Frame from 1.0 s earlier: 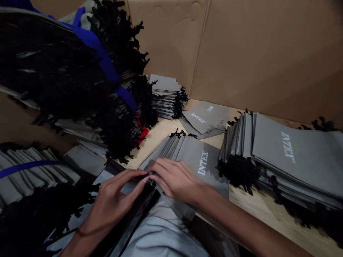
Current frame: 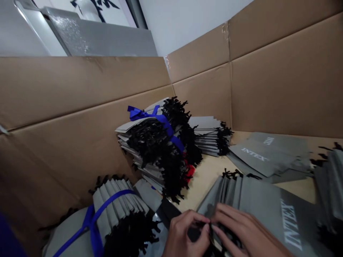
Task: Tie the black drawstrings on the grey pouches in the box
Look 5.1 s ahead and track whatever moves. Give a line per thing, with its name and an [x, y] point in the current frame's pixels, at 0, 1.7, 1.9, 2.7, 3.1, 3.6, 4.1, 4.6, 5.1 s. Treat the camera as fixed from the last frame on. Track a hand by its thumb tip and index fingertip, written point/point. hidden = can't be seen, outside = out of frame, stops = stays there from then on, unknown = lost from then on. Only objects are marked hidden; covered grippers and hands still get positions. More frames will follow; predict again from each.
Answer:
fanned stack of grey INTEX pouches with black drawstrings: [255, 218] hidden hidden [253, 214] [256, 215] [262, 217] [257, 211] [253, 209] [252, 207]
right hand: [218, 227]/[210, 223] [231, 156]/[240, 130] [287, 145]/[324, 114] [222, 197]/[203, 187] [227, 215]/[207, 202] [213, 221]/[208, 204] [211, 215]/[212, 210] stops

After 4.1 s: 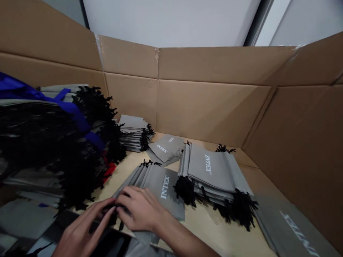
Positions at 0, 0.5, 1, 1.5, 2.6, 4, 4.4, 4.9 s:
right hand: [116, 212]/[118, 206] [114, 214]/[117, 206] [114, 213]/[118, 204] [121, 195]/[118, 193] [122, 196]/[119, 198] [124, 192]/[121, 193] [123, 192]/[116, 184] [127, 194]/[123, 197]

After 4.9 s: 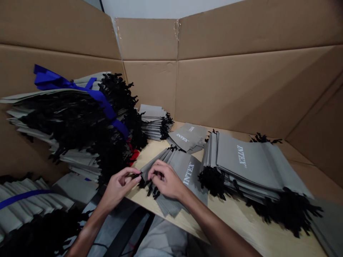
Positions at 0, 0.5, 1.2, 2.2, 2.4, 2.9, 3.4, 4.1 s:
left hand: [140, 178]/[138, 175] [140, 179]/[142, 175] [142, 180]/[143, 177] [143, 181]/[141, 180] [142, 179]/[142, 176] [142, 180]/[142, 177] [142, 182]/[143, 182] [140, 183]/[142, 183]
right hand: [151, 176]/[148, 179] [147, 181]/[147, 180] stops

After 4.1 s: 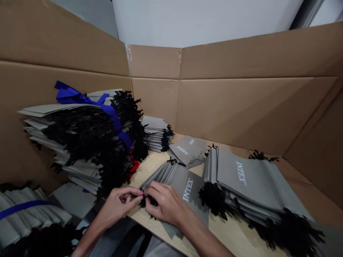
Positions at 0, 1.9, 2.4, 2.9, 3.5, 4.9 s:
left hand: [141, 196]/[142, 196] [144, 190]/[144, 191] [145, 193]/[145, 190] [141, 197]/[144, 194] [140, 192]/[144, 188] [141, 193]/[143, 189]
right hand: [149, 197]/[146, 198] [146, 197]/[144, 194] [147, 195]/[143, 192] [145, 199]/[137, 191] [144, 191]/[143, 189] [148, 190]/[146, 195]

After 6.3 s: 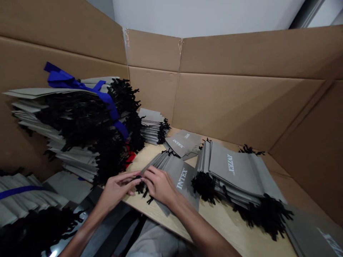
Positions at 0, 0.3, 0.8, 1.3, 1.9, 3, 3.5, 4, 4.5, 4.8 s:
left hand: [140, 181]/[140, 173] [140, 181]/[140, 178] [137, 184]/[136, 183] [137, 179]/[136, 178] [133, 172]/[131, 170] [136, 176]/[138, 176] [138, 180]/[142, 176] [140, 182]/[142, 181] [139, 185]/[139, 181] [137, 181]/[138, 180]
right hand: [143, 178]/[141, 180] [144, 179]/[142, 182] [144, 181]/[143, 185] [142, 179]/[141, 181] [150, 168]/[147, 176] [155, 164]/[153, 178] [151, 170]/[151, 179] [147, 178]/[141, 178] stops

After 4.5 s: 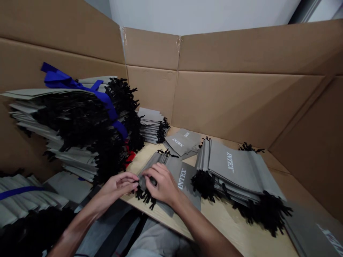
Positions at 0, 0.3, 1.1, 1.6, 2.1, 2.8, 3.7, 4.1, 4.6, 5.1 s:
left hand: [139, 184]/[138, 180] [137, 180]/[138, 179] [139, 181]/[140, 178] [139, 180]/[142, 178] [139, 183]/[142, 181] [137, 185]/[138, 183] [136, 192]/[137, 191] [135, 192]/[134, 192] [137, 190]/[136, 190] [136, 189]/[136, 191]
right hand: [147, 176]/[142, 178] [145, 177]/[141, 178] [147, 178]/[139, 178] [142, 181]/[139, 179] [143, 182]/[141, 182] [143, 186]/[140, 184] [141, 191]/[139, 190] stops

